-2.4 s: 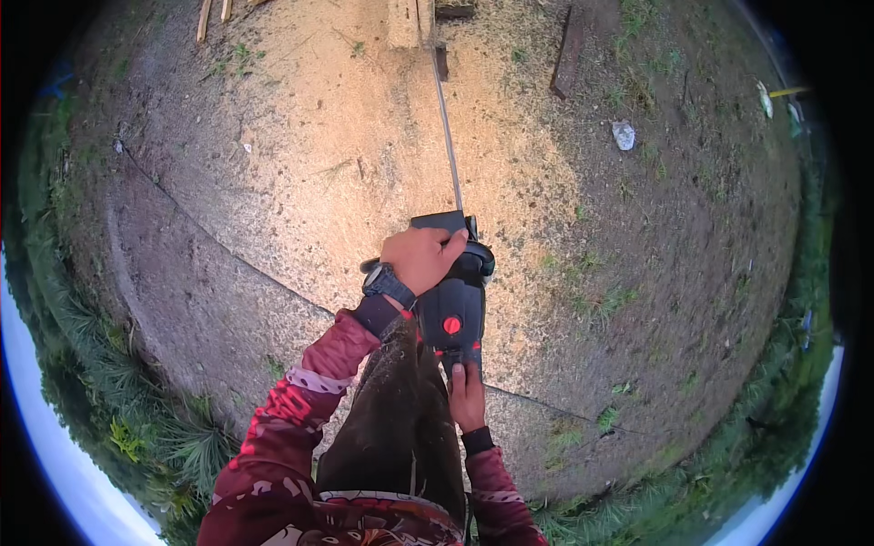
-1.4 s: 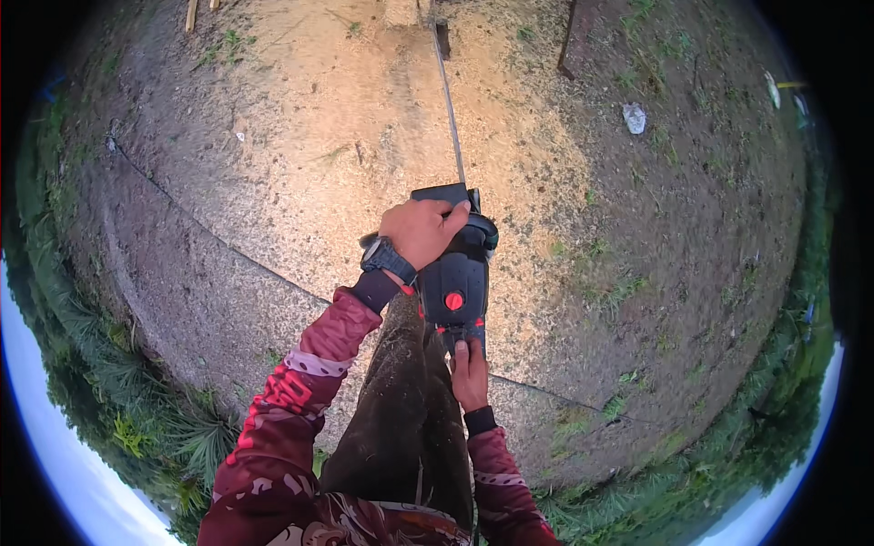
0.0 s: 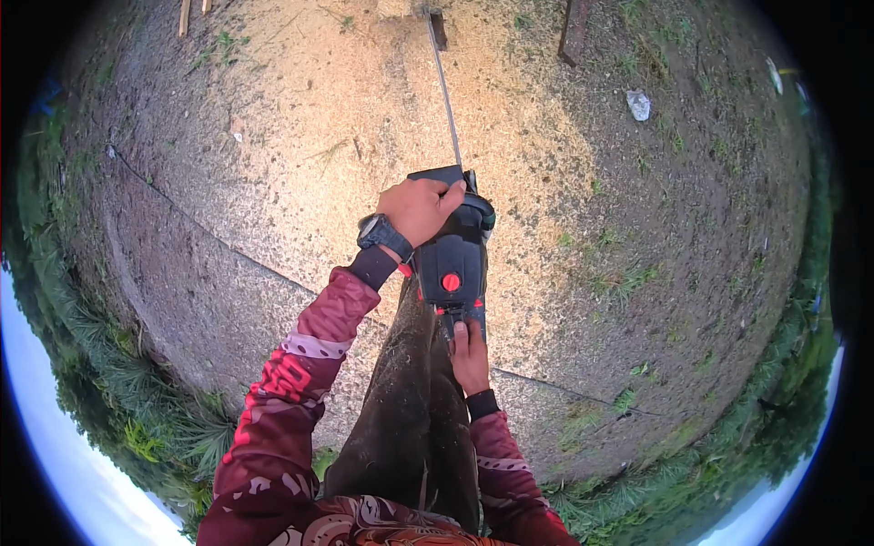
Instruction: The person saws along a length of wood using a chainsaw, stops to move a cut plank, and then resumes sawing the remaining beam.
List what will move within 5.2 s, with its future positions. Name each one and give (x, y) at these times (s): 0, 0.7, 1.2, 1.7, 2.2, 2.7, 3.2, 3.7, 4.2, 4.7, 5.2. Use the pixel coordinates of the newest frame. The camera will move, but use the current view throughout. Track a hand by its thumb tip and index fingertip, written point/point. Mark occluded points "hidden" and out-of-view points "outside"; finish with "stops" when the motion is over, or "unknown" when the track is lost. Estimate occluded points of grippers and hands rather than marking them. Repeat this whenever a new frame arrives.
black and red chainsaw: (452, 246) (450, 232) (447, 216) (441, 197) (438, 181) (431, 163) (429, 147) (427, 129) (423, 114) (422, 94) (419, 79)
left hand: (463, 185)/(442, 200) (462, 169)/(442, 184) (461, 149)/(438, 165) (455, 129)/(431, 144) (452, 113)/(431, 128) (444, 93)/(423, 110) (441, 77)/(421, 94) (438, 60)/(418, 78) (435, 46)/(413, 64) (433, 27)/(414, 46) (428, 12)/(409, 33)
right hand: (460, 322)/(458, 323) (458, 308)/(454, 308) (458, 294)/(454, 297) (450, 278)/(448, 285) (446, 265)/(445, 270) (442, 246)/(440, 253) (440, 231)/(437, 241) (438, 213)/(435, 220) (434, 200)/(432, 208) (432, 178)/(429, 185) (429, 161)/(427, 171)

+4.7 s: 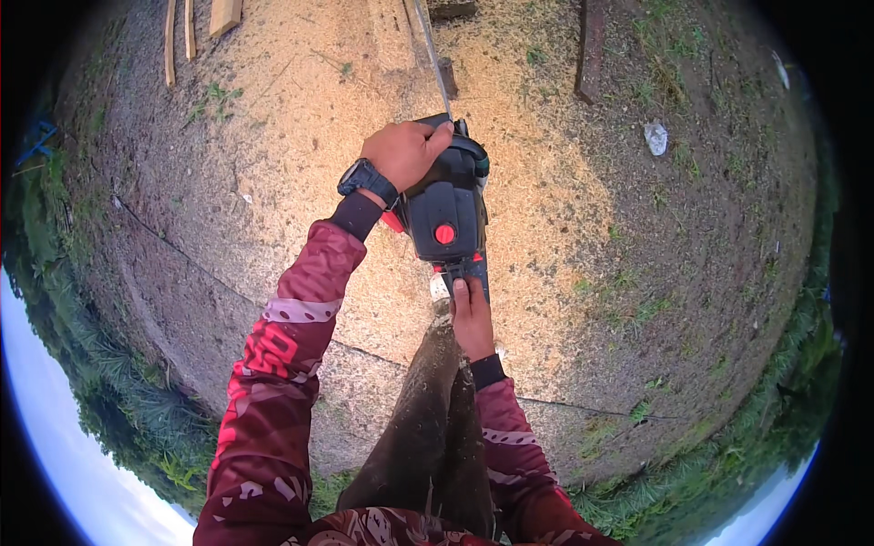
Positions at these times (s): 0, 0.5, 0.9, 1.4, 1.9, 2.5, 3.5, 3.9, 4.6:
black and red chainsaw: (444, 198) (439, 179) (435, 166) (432, 151) (428, 128) (422, 102) (414, 66) (410, 48) (407, 28)
left hand: (453, 126)/(431, 140) (445, 104)/(423, 123) (442, 92)/(419, 110) (440, 75)/(417, 94) (435, 54)/(414, 76) (429, 29)/(410, 50) outside/(402, 19) outside/(398, 6) outside
right hand: (458, 281)/(455, 282) (454, 264)/(452, 266) (451, 253)/(446, 257) (450, 238)/(446, 243) (446, 219)/(441, 227) (441, 191)/(438, 202) (433, 151)/(432, 163) (430, 132)/(427, 142) (426, 108)/(424, 118)

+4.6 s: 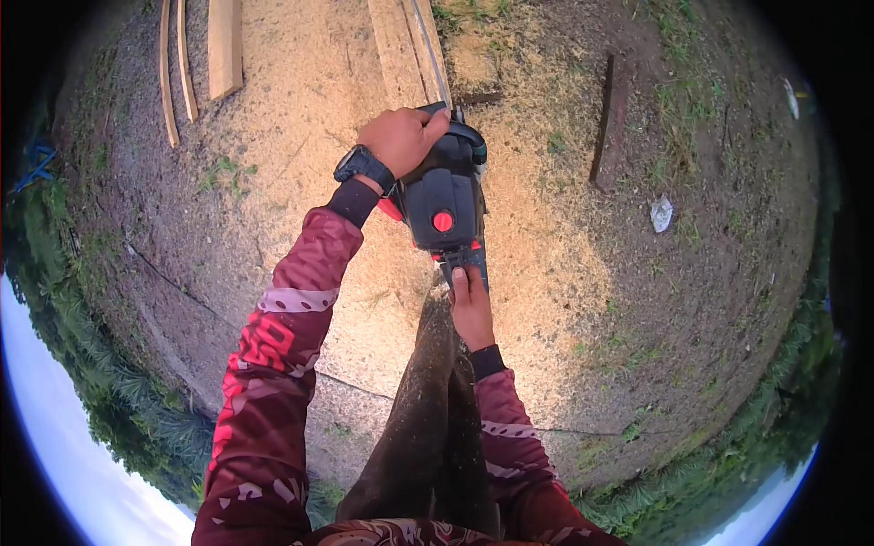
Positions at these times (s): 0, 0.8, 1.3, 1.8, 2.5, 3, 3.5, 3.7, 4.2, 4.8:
black and red chainsaw: (441, 186) (431, 154) (425, 136) (421, 114) (412, 81) (405, 63) (401, 43) (404, 56) (398, 25) (393, 2)
left hand: (449, 113)/(427, 127) (440, 79)/(417, 98) (433, 61)/(413, 80) (429, 40)/(407, 61) (419, 13)/(398, 33) outside/(394, 15) outside unknown
right hand: (458, 268)/(454, 269) (449, 241)/(445, 245) (444, 222)/(441, 227) (440, 200)/(435, 204) (431, 169)/(430, 175) (425, 147)/(424, 154) (421, 124)/(422, 136) (418, 120)/(417, 130) (416, 102)/(417, 114) (410, 71)/(410, 87)

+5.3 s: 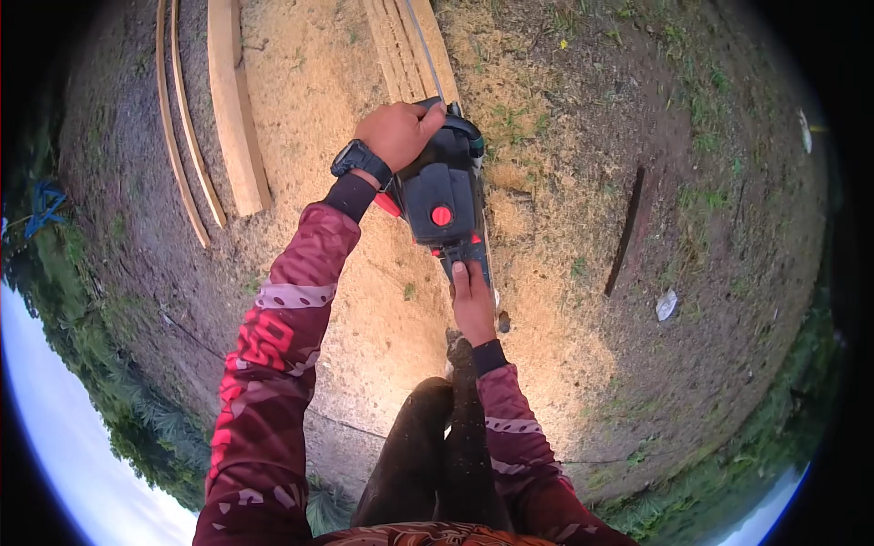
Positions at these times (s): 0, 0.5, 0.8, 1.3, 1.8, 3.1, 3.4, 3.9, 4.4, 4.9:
black and red chainsaw: (440, 180) (434, 155) (429, 141) (423, 117) (418, 100) (398, 39) (391, 25) (383, 6) outside outside
left hand: (445, 106)/(424, 120) (439, 82)/(417, 99) (433, 65)/(412, 83) (426, 44)/(404, 65) unknown
right hand: (460, 262)/(460, 265) (456, 240)/(455, 246) (453, 227)/(453, 230) (447, 204)/(447, 212) (439, 180)/(439, 189) (420, 121)/(421, 133) (414, 103)/(416, 118) (406, 79)/(406, 95) (395, 56)/(396, 77) (389, 37)/(392, 55)

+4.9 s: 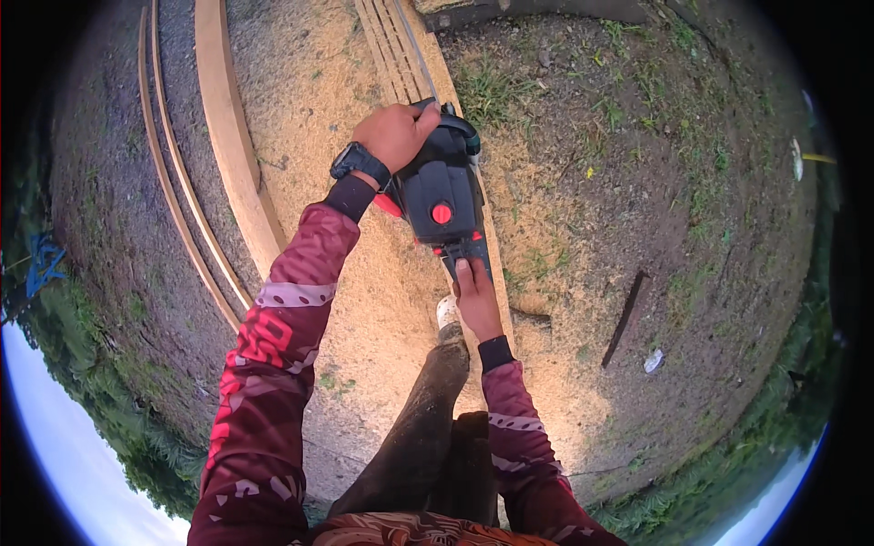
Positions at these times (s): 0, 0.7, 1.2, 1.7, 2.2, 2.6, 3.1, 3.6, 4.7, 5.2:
black and red chainsaw: (438, 177) (432, 143) (425, 131) (422, 112) (414, 90) (407, 72) (405, 53) (397, 38) (382, 4) outside
left hand: (443, 104)/(419, 120) (435, 70)/(414, 90) (429, 58)/(407, 78) (423, 40)/(404, 61) (414, 20)/(396, 43) (409, 3)/(390, 27) outside/(386, 11) outside outside outside
right hand: (464, 261)/(460, 263) (457, 230)/(453, 236) (452, 216)/(449, 222) (449, 197)/(445, 206) (442, 175)/(441, 186) (437, 156)/(435, 170) (431, 132)/(428, 145) (424, 112)/(423, 129) (405, 72)/(408, 89) (396, 53)/(396, 67)

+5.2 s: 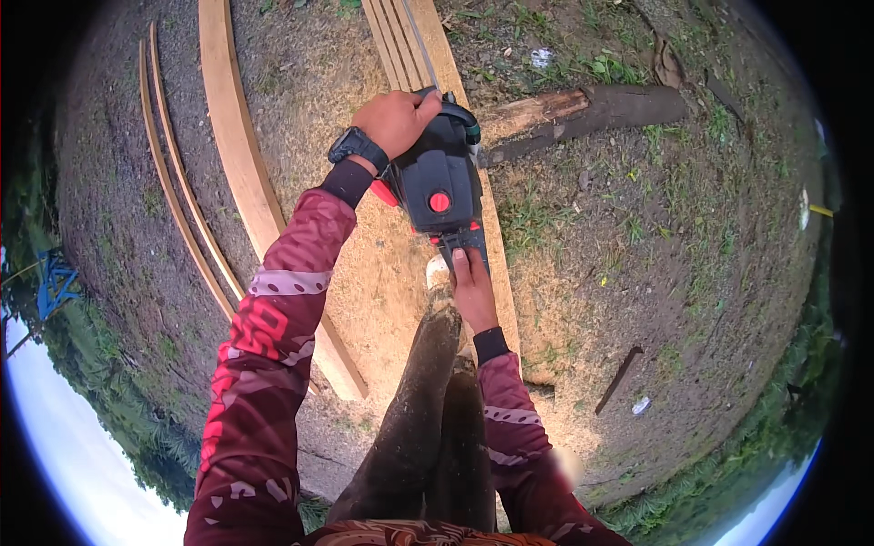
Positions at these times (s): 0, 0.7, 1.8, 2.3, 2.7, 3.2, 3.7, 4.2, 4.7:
black and red chainsaw: (437, 167) (418, 125) (403, 74) (394, 54) (392, 37) (387, 15) outside (382, 5) (392, 32)
left hand: (439, 96)/(419, 112) (422, 51)/(403, 70) (406, 5)/(390, 26) outside/(378, 11) outside outside outside outside outside
right hand: (458, 249)/(454, 250) (446, 210)/(443, 213) (427, 158)/(429, 169) (418, 136)/(420, 148) (414, 114)/(414, 130) (409, 87)/(411, 104) (407, 65)/(407, 88) (408, 76)/(411, 98) (418, 111)/(421, 128)

